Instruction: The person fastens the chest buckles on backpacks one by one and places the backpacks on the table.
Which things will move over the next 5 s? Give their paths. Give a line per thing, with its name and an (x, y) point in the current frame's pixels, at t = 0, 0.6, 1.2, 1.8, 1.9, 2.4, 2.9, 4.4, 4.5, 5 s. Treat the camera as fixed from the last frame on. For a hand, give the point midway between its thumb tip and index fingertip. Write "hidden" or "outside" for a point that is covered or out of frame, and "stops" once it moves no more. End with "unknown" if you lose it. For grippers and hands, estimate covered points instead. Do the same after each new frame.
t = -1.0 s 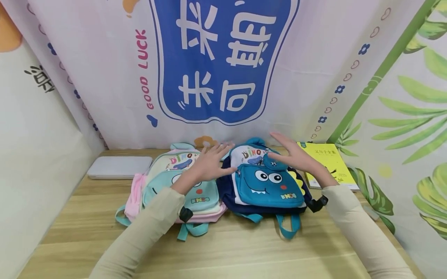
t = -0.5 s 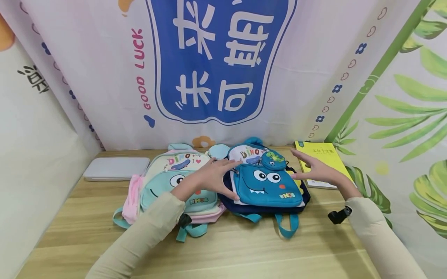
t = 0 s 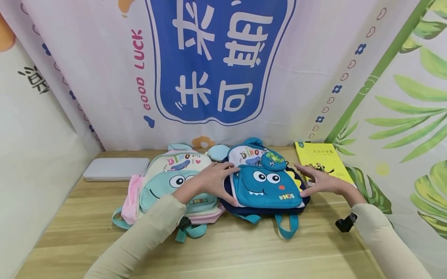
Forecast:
navy and teal dinosaur backpack: (265, 181) (264, 181) (265, 181) (267, 180) (268, 179) (273, 176) (283, 173) (288, 164) (288, 163) (281, 162)
left hand: (233, 185) (232, 186) (234, 185) (236, 185) (236, 185) (241, 186) (250, 188) (263, 188) stops
right hand: (291, 178) (291, 187) (292, 185) (296, 183) (297, 181) (301, 169) (311, 159) (306, 143) (304, 143) (284, 141)

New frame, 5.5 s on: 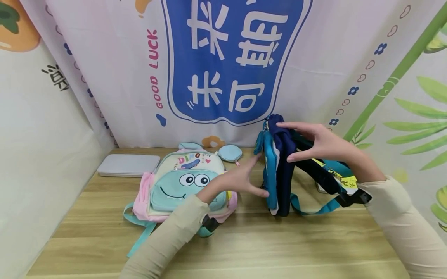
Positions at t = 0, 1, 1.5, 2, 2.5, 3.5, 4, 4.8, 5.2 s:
navy and teal dinosaur backpack: (282, 166) (269, 167) (266, 167) (262, 168) (262, 173) (268, 178) (273, 180) stops
left hand: (260, 170) (254, 136) (245, 138) (236, 142) (236, 154) (234, 171) (237, 182) (236, 186) (237, 186)
right hand: (277, 142) (265, 141) (273, 154) (282, 175) (281, 191) (291, 198) (297, 197) stops

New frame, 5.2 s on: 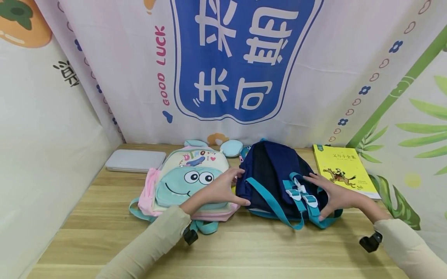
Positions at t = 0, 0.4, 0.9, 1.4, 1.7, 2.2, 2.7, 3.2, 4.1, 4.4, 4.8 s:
left hand: (241, 185) (245, 189) (245, 190) (252, 180) (268, 181) (291, 183) (298, 184) (292, 183) (287, 185) stops

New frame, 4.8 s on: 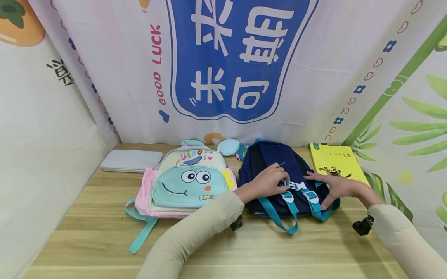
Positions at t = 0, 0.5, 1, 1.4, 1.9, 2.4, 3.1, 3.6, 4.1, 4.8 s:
left hand: (283, 184) (280, 184) (275, 182) (271, 182) stops

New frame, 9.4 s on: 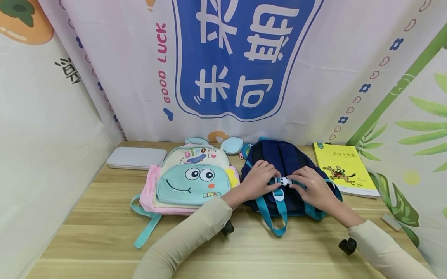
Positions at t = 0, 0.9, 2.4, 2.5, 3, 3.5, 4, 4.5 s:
left hand: (274, 181) (275, 181) (275, 182) (275, 182) (273, 180) (240, 168) (204, 168) (171, 178)
right hand: (283, 182) (283, 182) (280, 183) (280, 183) (278, 182) (246, 176) (222, 187) (225, 193)

